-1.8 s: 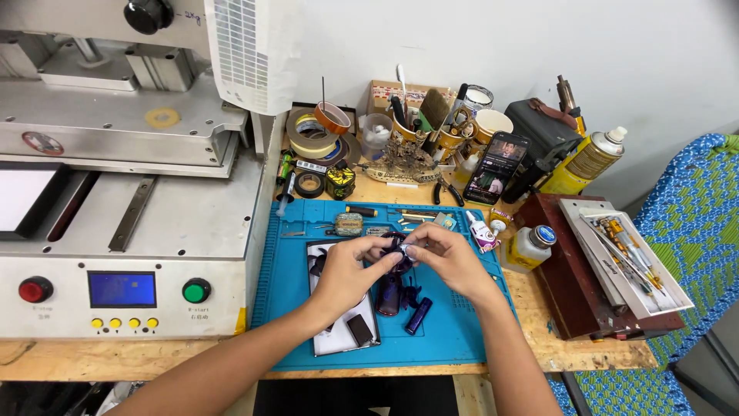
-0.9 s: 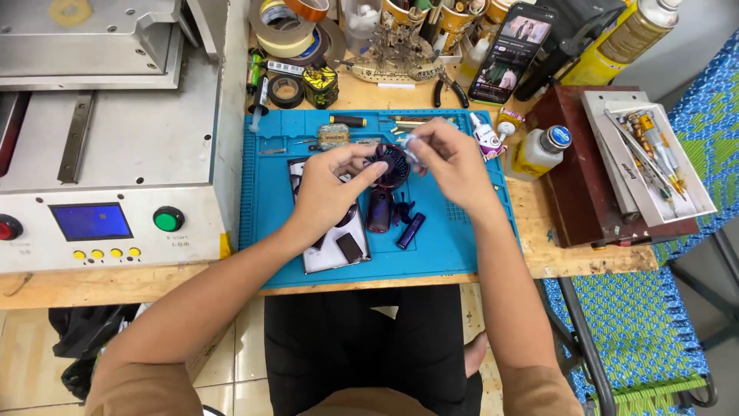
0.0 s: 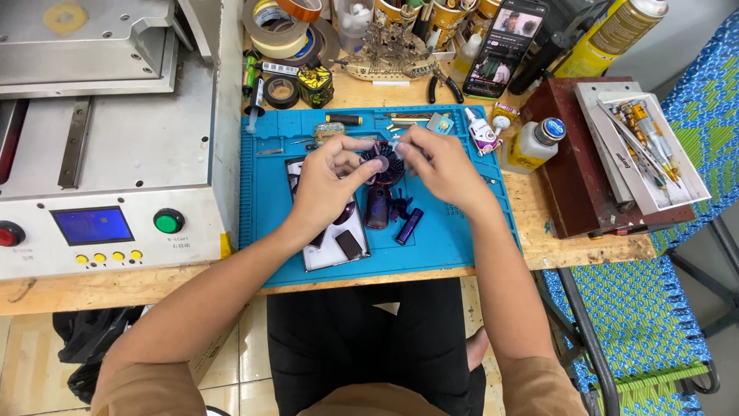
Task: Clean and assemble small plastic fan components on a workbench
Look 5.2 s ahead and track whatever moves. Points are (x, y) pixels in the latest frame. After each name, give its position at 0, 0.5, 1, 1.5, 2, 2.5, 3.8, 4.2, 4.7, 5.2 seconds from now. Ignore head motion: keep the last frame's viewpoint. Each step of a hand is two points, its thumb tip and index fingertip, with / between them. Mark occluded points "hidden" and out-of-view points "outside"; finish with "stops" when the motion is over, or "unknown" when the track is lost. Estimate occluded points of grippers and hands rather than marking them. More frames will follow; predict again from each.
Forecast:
small blue-white cleaning wipe: (396, 147) (395, 153) (389, 151) (393, 154) (392, 152) (388, 160) (400, 145) (388, 159) (389, 153) (387, 152)
right hand: (399, 145)/(396, 156) (395, 149)/(400, 165) (391, 156)/(387, 138) (393, 152)/(396, 155) (393, 152)/(395, 143) (393, 155)/(390, 153) (402, 134)/(403, 148) (390, 149)/(394, 162) (393, 143)/(392, 154) (393, 148)/(398, 156)

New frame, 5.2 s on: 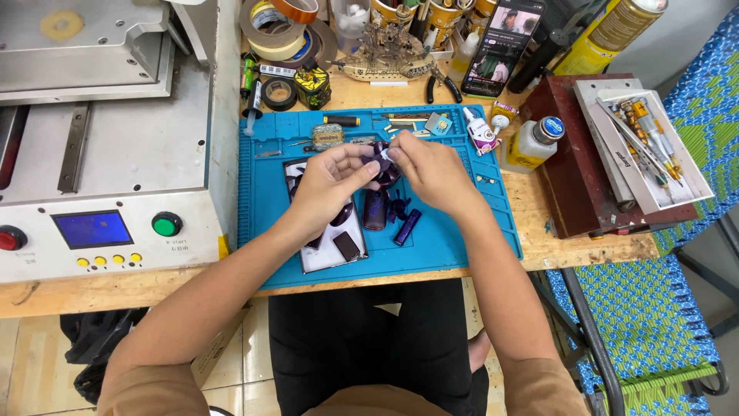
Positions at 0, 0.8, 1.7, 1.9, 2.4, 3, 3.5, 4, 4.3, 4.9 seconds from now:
right hand: (392, 149)/(397, 157) (384, 151)/(382, 147) (387, 148)/(382, 151) (389, 148)/(386, 142) (388, 154)/(387, 148) (387, 152)/(391, 165) (386, 155)/(388, 159) (413, 128)/(416, 143) (392, 140)/(387, 143) (385, 150)/(381, 157)

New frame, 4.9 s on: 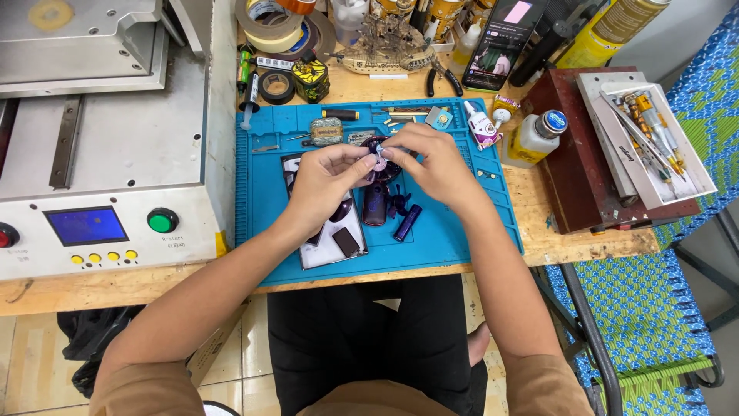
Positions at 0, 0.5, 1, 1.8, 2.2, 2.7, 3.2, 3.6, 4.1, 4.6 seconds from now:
small purple fan propeller: (376, 159) (377, 162) (373, 159) (368, 156) (372, 154) (374, 154) (372, 155) (372, 156) (374, 152) (419, 100)
small blue-white cleaning wipe: (381, 150) (428, 112) (380, 151) (427, 115) (391, 143) (387, 150) (389, 140) (381, 154) (386, 153) (433, 103)
left hand: (374, 157)/(372, 150) (376, 162)/(374, 152) (380, 171)/(373, 147) (373, 163)/(368, 141) (370, 161)/(372, 140) (367, 159)/(369, 138) (370, 157)/(370, 139) (369, 157)/(369, 139) (367, 155)/(367, 137) (382, 160)/(398, 139)
right hand: (384, 145)/(380, 153) (435, 100)/(426, 124) (382, 151)/(381, 140) (430, 108)/(423, 122) (395, 136)/(395, 129) (388, 156)/(387, 145) (392, 140)/(390, 134) (385, 154)/(383, 144) (387, 154)/(386, 142) (433, 103)/(435, 98)

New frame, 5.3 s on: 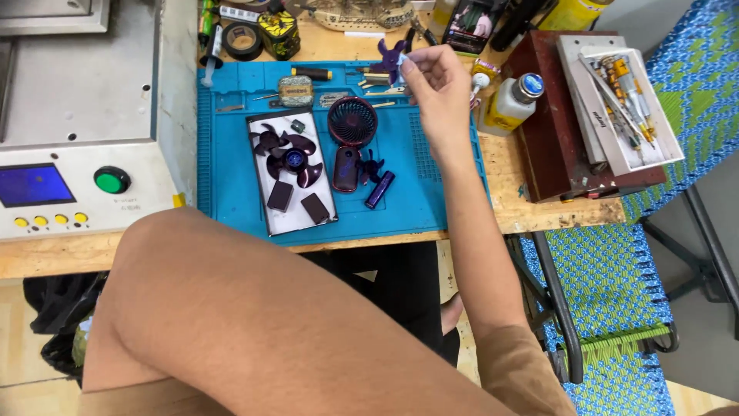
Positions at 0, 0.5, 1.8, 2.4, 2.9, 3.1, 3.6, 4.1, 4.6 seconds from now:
small purple fan propeller: (390, 59) (374, 66) (339, 90) (345, 94) (343, 95) (343, 96) (344, 99) (343, 96) (339, 92)
small blue-white cleaning wipe: (403, 64) (388, 67) (367, 79) (354, 95) (354, 95) (353, 97) (353, 95) (360, 85) (411, 58)
left hand: (628, 259)/(681, 221) (578, 186)/(626, 116) (335, 91)/(338, 91) (340, 95)/(342, 92) (339, 95)/(343, 92) (341, 97)/(345, 94) (340, 100)/(343, 102) (339, 97)/(342, 98) (337, 94)/(339, 93)
right hand: (404, 62)/(408, 61) (401, 64)/(405, 64) (372, 78)/(376, 72) (357, 92)/(360, 86) (359, 93)/(363, 87) (356, 95)/(361, 89) (358, 93)/(361, 89) (368, 78)/(364, 73) (426, 51)/(417, 53)

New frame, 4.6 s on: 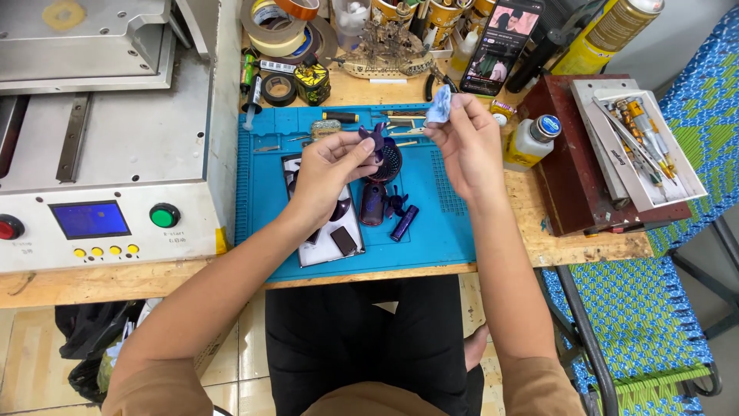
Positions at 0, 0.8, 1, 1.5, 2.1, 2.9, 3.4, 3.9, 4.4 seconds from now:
small purple fan propeller: (373, 139) (387, 154) (383, 148) (382, 144) (379, 145) (384, 144) (381, 145) stops
small blue-white cleaning wipe: (439, 107) (391, 139) (387, 138) (395, 135) (388, 139) (401, 129) (386, 143) stops
left hand: (372, 141)/(373, 139) (386, 158)/(386, 148) (377, 153)/(379, 144) (381, 156)/(378, 139) (376, 153)/(369, 123) (376, 144)/(374, 129) (377, 145)/(376, 136) stops
right hand: (454, 102)/(445, 104) (399, 128)/(395, 138) (389, 139)/(390, 132) (403, 125)/(399, 132) (390, 140)/(389, 129) (410, 118)/(404, 118) (380, 149)/(381, 145) (387, 140)/(386, 139) (388, 140)/(389, 131)

